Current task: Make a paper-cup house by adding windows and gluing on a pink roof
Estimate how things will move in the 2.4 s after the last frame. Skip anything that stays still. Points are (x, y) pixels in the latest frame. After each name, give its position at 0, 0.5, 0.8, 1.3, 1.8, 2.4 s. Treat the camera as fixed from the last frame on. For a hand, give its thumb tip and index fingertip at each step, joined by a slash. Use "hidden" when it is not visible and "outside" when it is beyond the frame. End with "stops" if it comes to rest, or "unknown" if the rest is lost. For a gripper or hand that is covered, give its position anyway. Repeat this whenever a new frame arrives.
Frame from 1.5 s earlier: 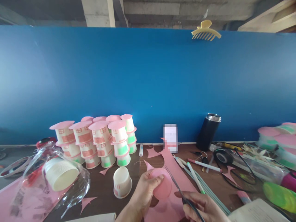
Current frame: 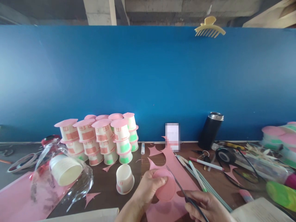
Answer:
pink paper circle: (164, 185) (164, 185) (164, 185) (163, 186) (162, 182) (160, 181)
right hand: (184, 201)/(174, 196) (182, 202)/(174, 196) (182, 204)/(174, 197) (181, 205)/(175, 198) (184, 208)/(176, 197) (185, 209)/(175, 198)

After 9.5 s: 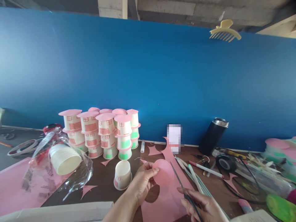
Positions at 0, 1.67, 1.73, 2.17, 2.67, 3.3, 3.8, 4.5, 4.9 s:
pink paper circle: (163, 173) (162, 168) (161, 168) (161, 167) (161, 167) (161, 170) (160, 174) stops

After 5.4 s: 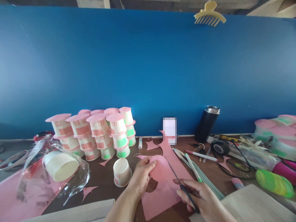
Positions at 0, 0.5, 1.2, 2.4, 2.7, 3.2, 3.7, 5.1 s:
black-handled scissors: (181, 184) (181, 185) (181, 185) (181, 184) (181, 185) (181, 185) (181, 185) (187, 178)
right hand: (176, 188)/(172, 184) (175, 188)/(171, 185) (176, 189)/(171, 186) (176, 189)/(172, 185) (176, 188)/(172, 184) (176, 188)/(172, 186) (176, 188)/(171, 184) (182, 182)/(189, 180)

